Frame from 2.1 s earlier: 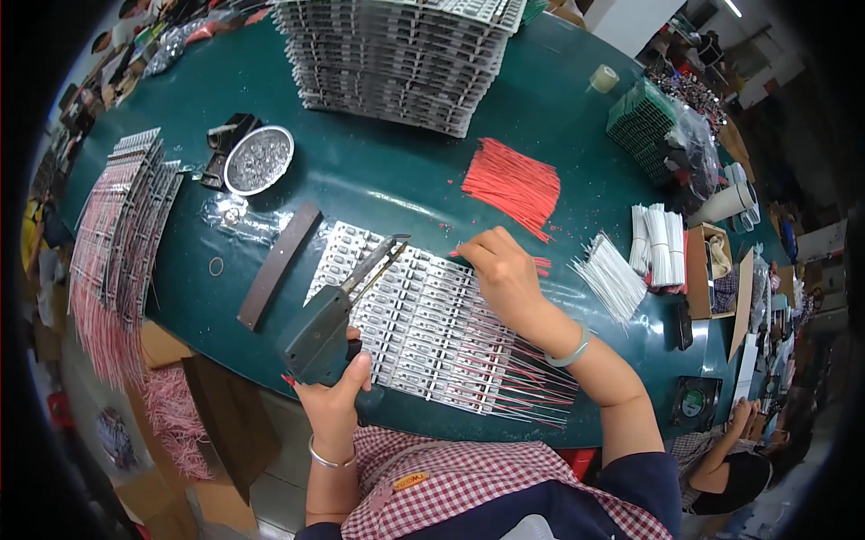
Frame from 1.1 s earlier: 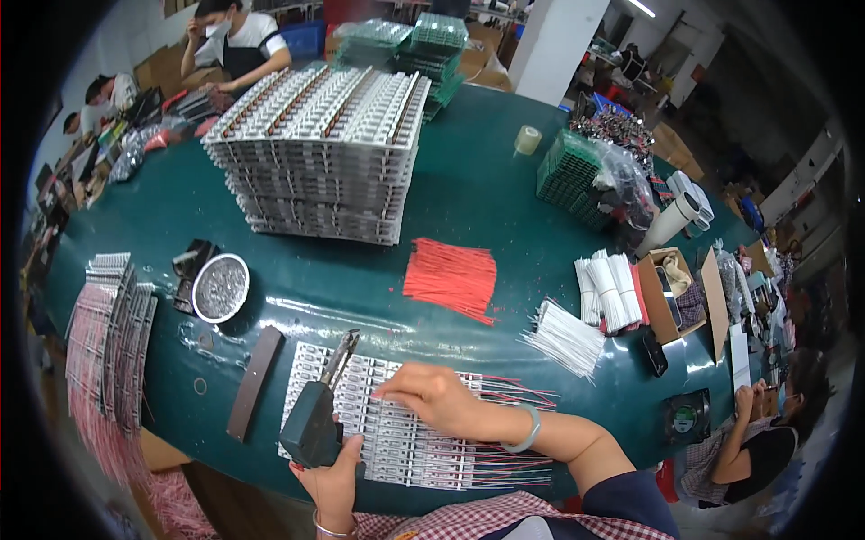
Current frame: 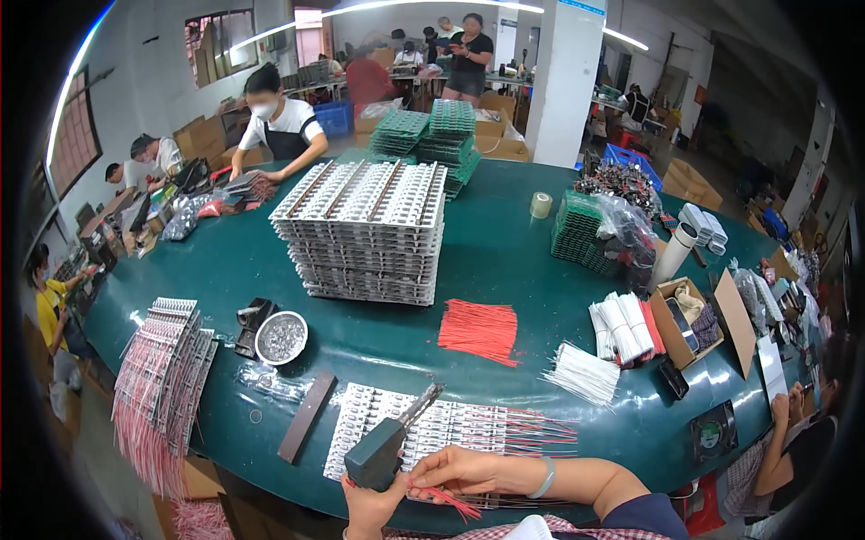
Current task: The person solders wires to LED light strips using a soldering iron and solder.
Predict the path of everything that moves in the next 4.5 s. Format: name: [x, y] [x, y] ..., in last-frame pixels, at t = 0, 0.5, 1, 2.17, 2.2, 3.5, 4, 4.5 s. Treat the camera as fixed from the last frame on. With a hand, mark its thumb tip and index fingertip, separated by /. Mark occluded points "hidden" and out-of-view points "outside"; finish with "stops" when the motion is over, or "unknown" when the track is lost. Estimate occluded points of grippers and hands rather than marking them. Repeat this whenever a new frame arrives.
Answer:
right hand: [419, 479]/[406, 482] [420, 485]/[407, 486] [422, 479]/[410, 482] [420, 476]/[408, 476] [421, 476]/[408, 476] [414, 477]/[405, 474] [418, 474]/[406, 470] [425, 475]/[418, 470]

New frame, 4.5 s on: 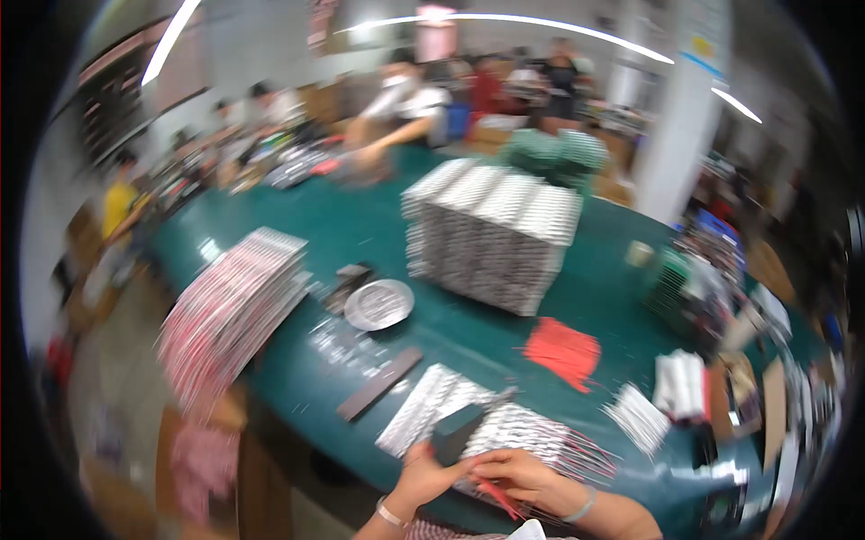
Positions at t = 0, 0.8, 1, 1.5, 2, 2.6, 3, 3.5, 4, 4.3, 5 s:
dark green soldering gun: [459, 431] [496, 420] [497, 419] [495, 416] [496, 417] [492, 418] [479, 426] [467, 427] [474, 428] [471, 430] [441, 414]
small bunch of red wires: [496, 494] [520, 490] [520, 491] [524, 485] [526, 484] [523, 485] [521, 486] [509, 486] [508, 493] [506, 500] [594, 420]
left hand: [477, 460]/[460, 434] [500, 456]/[493, 426] [503, 453]/[491, 423] [510, 445]/[490, 429] [511, 443]/[501, 434] [505, 450]/[500, 424] [497, 457]/[493, 431] [486, 457]/[475, 423] [494, 469]/[484, 425] [490, 465]/[481, 421] [458, 444]/[449, 419]
right hand: [476, 468]/[469, 462] [499, 464]/[493, 463] [499, 463]/[493, 464] [504, 462]/[501, 459] [508, 463]/[504, 456] [502, 466]/[495, 461] [492, 469]/[483, 465] [486, 468]/[479, 463] [490, 471]/[479, 465] [490, 470]/[478, 465] [534, 419]/[533, 412]

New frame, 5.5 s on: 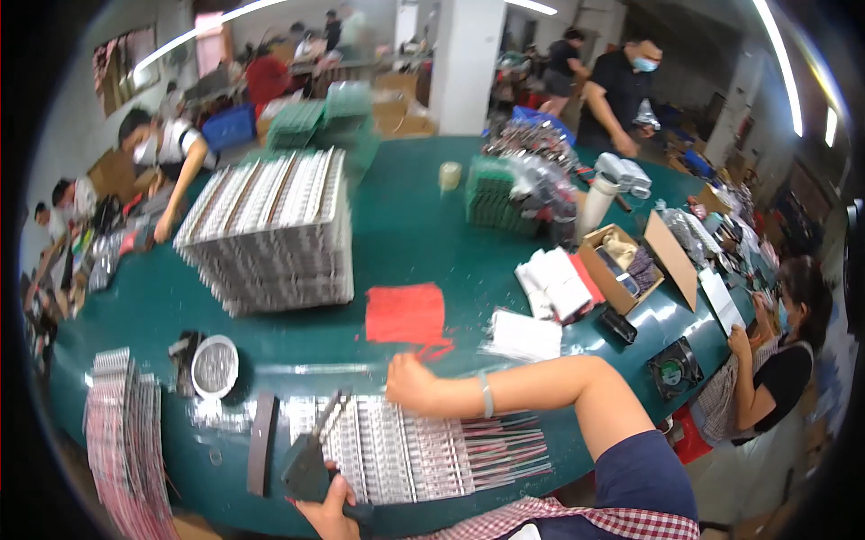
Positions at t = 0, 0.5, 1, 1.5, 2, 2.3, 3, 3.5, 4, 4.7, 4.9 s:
dark green soldering gun: [308, 466] [324, 465] [350, 466] [355, 463] [342, 474] [344, 478] [356, 471] [346, 481] [359, 471] [347, 483] [351, 483]
small bunch of red wires: [430, 352] [416, 378] [423, 375] [423, 376] [421, 376] [422, 374] [424, 382] [422, 383] [422, 382] [424, 384] [424, 389]
left hand: [341, 476]/[310, 455] [354, 476]/[332, 460] [371, 474]/[357, 471] [373, 472]/[362, 467] [368, 481]/[348, 470] [370, 487]/[344, 471] [374, 481]/[361, 475] [370, 485]/[355, 479] [375, 480]/[364, 476] [369, 487]/[354, 480] [371, 488]/[356, 481]
right hand: [406, 386]/[409, 379] [394, 394]/[380, 389] [394, 401]/[380, 390] [397, 399]/[379, 391] [396, 400]/[379, 391] [397, 400]/[379, 389] [396, 408]/[378, 398] stops

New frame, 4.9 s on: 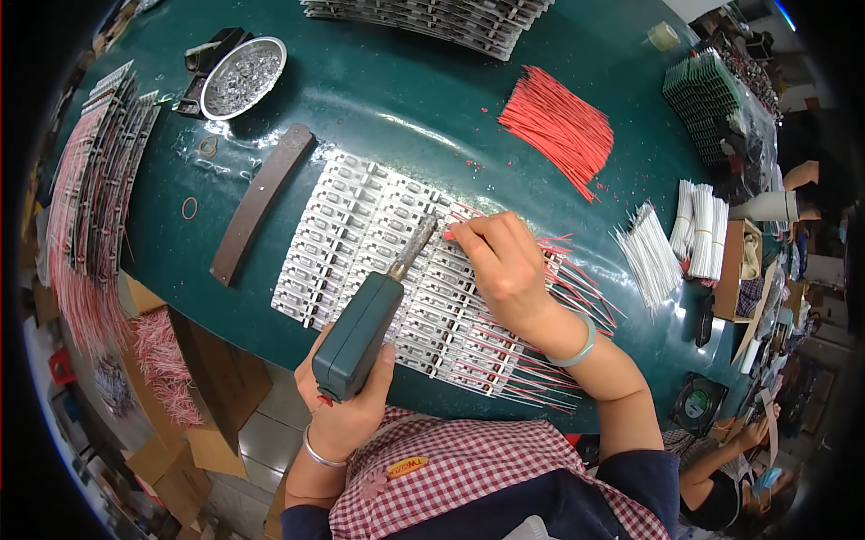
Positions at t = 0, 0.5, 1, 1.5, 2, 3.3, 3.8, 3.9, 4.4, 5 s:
dark green soldering gun: [362, 329] [376, 327] [353, 340] [377, 326] [350, 336] [368, 340] [366, 344] [366, 344] [356, 352] [370, 354]
small bunch of red wires: [531, 243] [531, 245] [529, 244] [530, 246] [530, 249] [522, 256] [520, 256] [520, 256] [522, 261] [516, 266]
left hand: [388, 349]/[371, 330] [392, 347]/[382, 335] [382, 359]/[362, 333] [394, 347]/[382, 334] [383, 358]/[365, 341] [387, 359]/[376, 346] [385, 361]/[375, 352] [385, 361]/[373, 351] [381, 368]/[366, 356] [386, 372]/[374, 364]
right hand: [474, 250]/[461, 226] [468, 251]/[458, 227] [468, 251]/[456, 227] [465, 253]/[459, 230] [466, 252]/[459, 231] [464, 261]/[453, 240] [469, 260]/[450, 239] [469, 260]/[451, 239] [465, 272]/[456, 249] [459, 274]/[450, 252]

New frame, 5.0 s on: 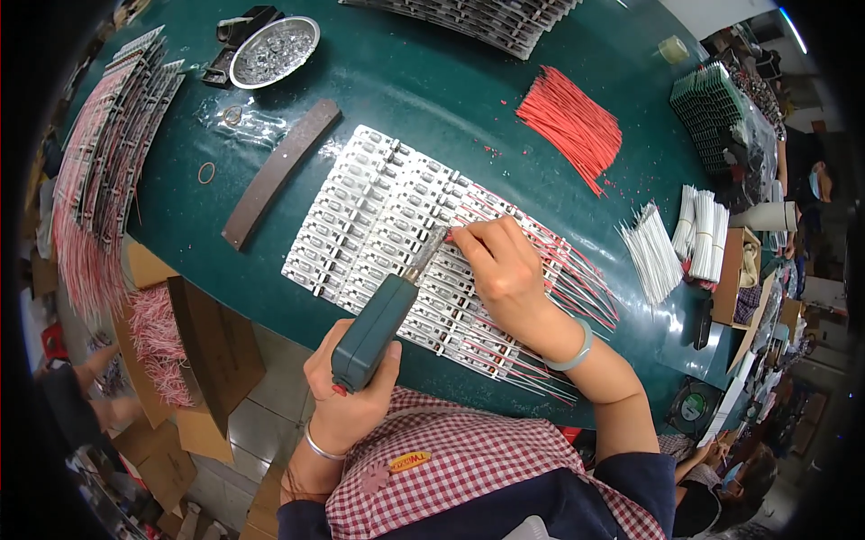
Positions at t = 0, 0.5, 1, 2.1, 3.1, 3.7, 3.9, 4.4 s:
dark green soldering gun: [378, 325] [340, 330] [340, 360] [286, 383] [242, 422] [260, 403] [260, 390] [254, 360]
small bunch of red wires: [527, 248] [517, 237] [514, 232] [563, 368] hidden hidden hidden outside
left hand: [393, 345]/[382, 335] [375, 356]/[357, 336] [369, 385]/[344, 370] [321, 408]/[307, 384] [282, 418]/[267, 403] [293, 412]/[288, 401] [291, 397]/[290, 387] [284, 379]/[284, 369]
right hand: [471, 254]/[465, 230] [469, 243]/[459, 222] [486, 222]/[472, 213] [569, 305]/[528, 294] unknown

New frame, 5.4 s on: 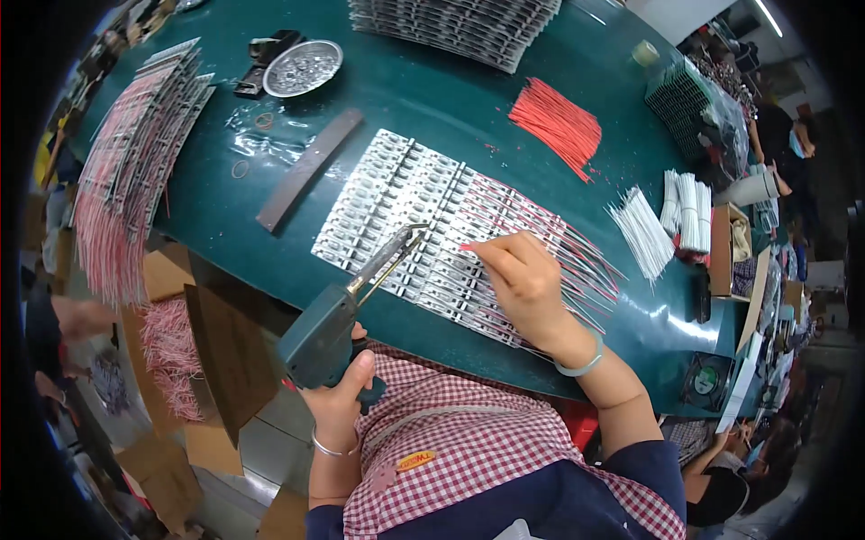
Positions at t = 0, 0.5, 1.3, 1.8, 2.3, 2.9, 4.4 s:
dark green soldering gun: [326, 332] [361, 339] [378, 335] [360, 347] [369, 352] [361, 358] [358, 370]
small bunch of red wires: [514, 256] [496, 251] [495, 252] [494, 252] [489, 259] [490, 260] [485, 267]
left hand: [366, 355]/[341, 321] [389, 350]/[373, 332] [400, 350]/[385, 339] [390, 364]/[367, 331] [391, 362]/[381, 348] [389, 365]/[377, 352] [384, 377]/[372, 362]
right hand: [486, 261]/[477, 249] [470, 260]/[461, 240] [468, 266]/[462, 241] [467, 265]/[463, 242] [467, 273]/[458, 248] [468, 274]/[455, 249] [462, 278]/[450, 257]

